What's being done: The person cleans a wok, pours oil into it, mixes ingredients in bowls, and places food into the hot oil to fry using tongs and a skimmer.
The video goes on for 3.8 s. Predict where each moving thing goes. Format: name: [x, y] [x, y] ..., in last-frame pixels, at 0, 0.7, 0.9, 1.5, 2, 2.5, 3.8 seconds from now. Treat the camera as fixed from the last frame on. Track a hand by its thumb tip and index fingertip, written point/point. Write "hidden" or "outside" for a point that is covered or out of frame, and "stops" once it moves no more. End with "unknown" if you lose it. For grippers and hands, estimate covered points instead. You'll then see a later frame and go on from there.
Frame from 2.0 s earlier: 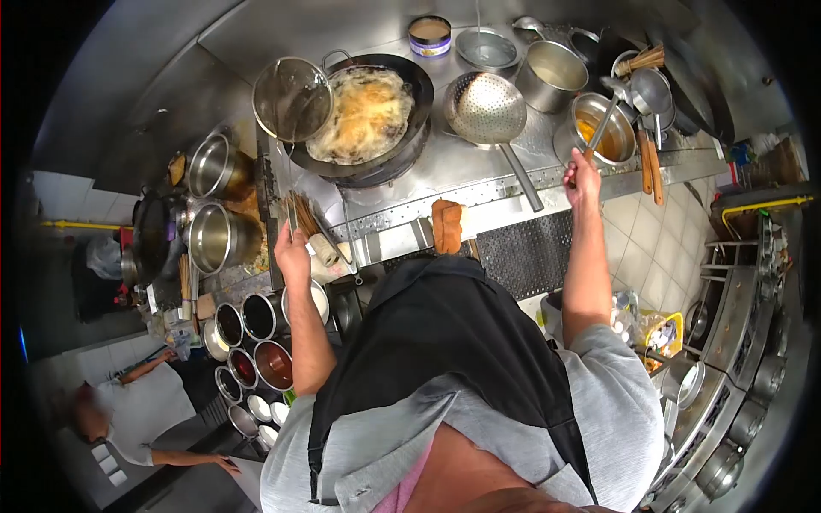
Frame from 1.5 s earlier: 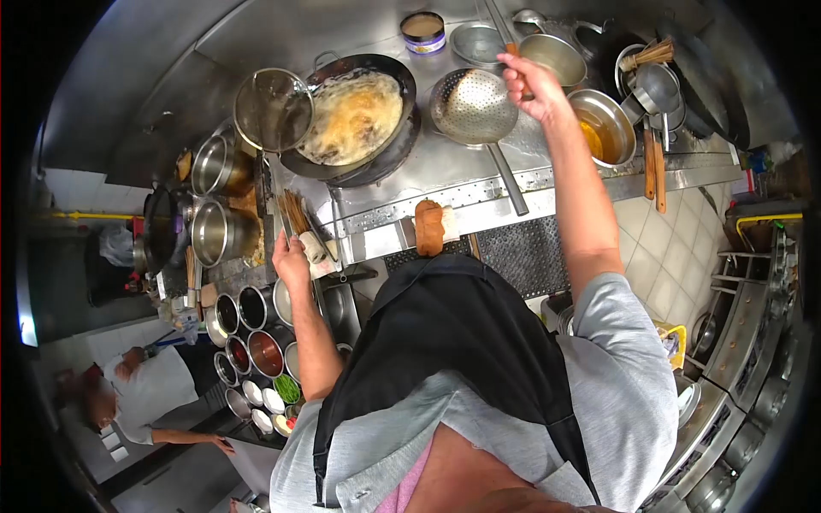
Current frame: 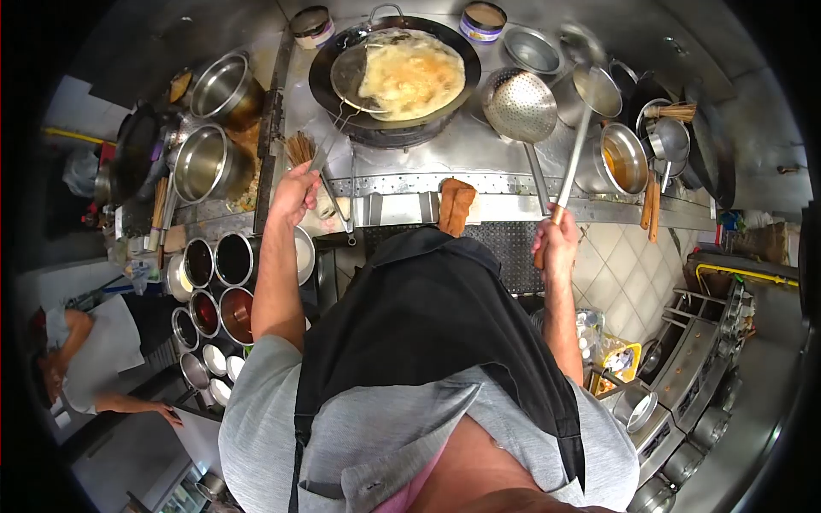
wire mesh skimmer: [359, 78] [342, 71] [345, 70] [324, 38] [371, 46] [377, 69] [387, 63]
long steel ladle with wooden handle: [579, 139] [428, 125] [431, 121] [501, 122] [511, 135] [504, 132] [458, 117]
left hand: [316, 172]/[319, 164] [311, 181]/[316, 170] [307, 181]/[312, 168] [297, 149]/[292, 135] [326, 143]/[326, 133] [327, 156]/[332, 146] [351, 160]/[346, 147]
right hand: [546, 221]/[547, 206] [448, 215]/[443, 200] [451, 209]/[444, 193] [495, 223]/[491, 205] [503, 231]/[498, 213] [501, 225]/[496, 209] [472, 206]/[467, 193]

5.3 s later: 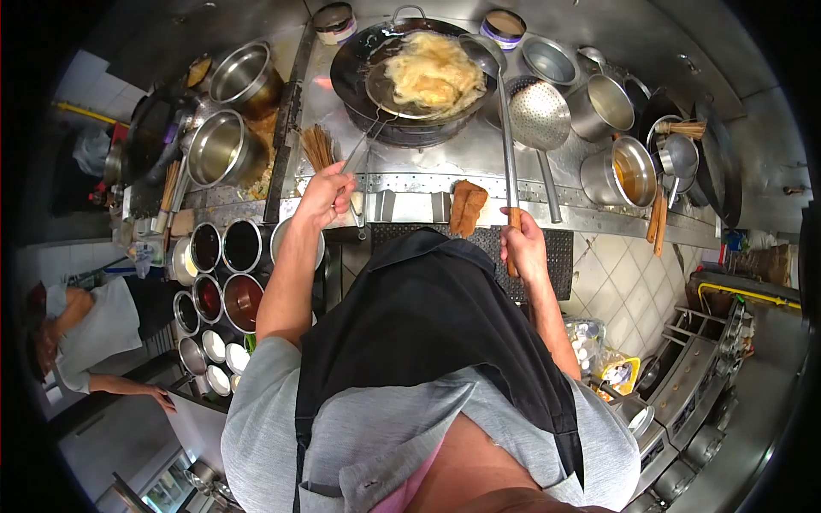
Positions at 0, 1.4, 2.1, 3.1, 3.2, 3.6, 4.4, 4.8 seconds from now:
wire mesh skimmer: [410, 85] [403, 60] [409, 40] [418, 74] stops
long steel ladle with wooden handle: [508, 139] [649, 178] [643, 195] [635, 204] stops
small steel bowl: hidden hidden hidden hidden [471, 492] [471, 492] [544, 423] [541, 305]
pale yellow food chunks: hidden hidden hidden hidden [469, 487] [469, 487] [536, 410] [530, 291]
left hand: [351, 177]/[357, 166] [327, 174]/[328, 154] [339, 134]/[344, 115] [396, 210]/[408, 198] [434, 261]/[446, 255] [494, 317]/[500, 317] [511, 339]/[518, 341] [494, 287]/[493, 278]
right hand: [506, 228]/[502, 212] [613, 222]/[612, 224] [614, 228]/[611, 230] [517, 338]/[524, 336] [526, 352]/[528, 350] [489, 457]/[483, 447] [520, 433]/[520, 426] [534, 325]/[528, 316]

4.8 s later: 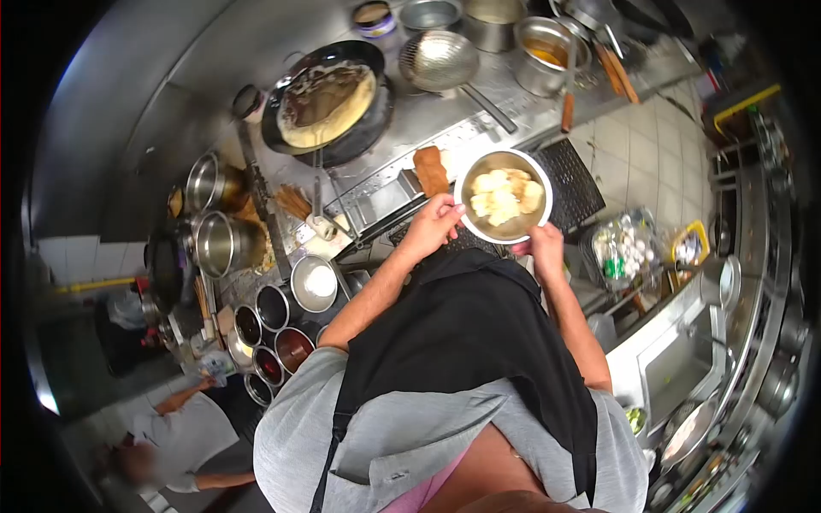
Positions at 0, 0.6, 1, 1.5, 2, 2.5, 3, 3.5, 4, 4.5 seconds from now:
small steel bowl: [503, 196] [262, 102] [224, 57] [444, 120] [653, 350] [664, 371] [658, 365] hidden hidden hidden
pale yellow food chunks: [504, 196] [266, 106] [302, 76] hidden hidden hidden hidden hidden hidden hidden
left hand: [459, 211]/[459, 205] [255, 110]/[253, 113] [216, 68]/[214, 69] [393, 136]/[387, 142] [618, 320]/[613, 317] [543, 271]/[540, 272] [415, 288]/[417, 286] [389, 235]/[388, 232] [323, 175]/[317, 164] [317, 176]/[318, 164]
right hand: [530, 226]/[521, 221] [519, 227]/[518, 229] [539, 281]/[540, 279] [540, 281]/[538, 277] [615, 356]/[610, 357] [643, 373]/[641, 371] [626, 286]/[620, 289] [493, 233]/[494, 222] [586, 245]/[588, 242] [572, 235]/[573, 229]

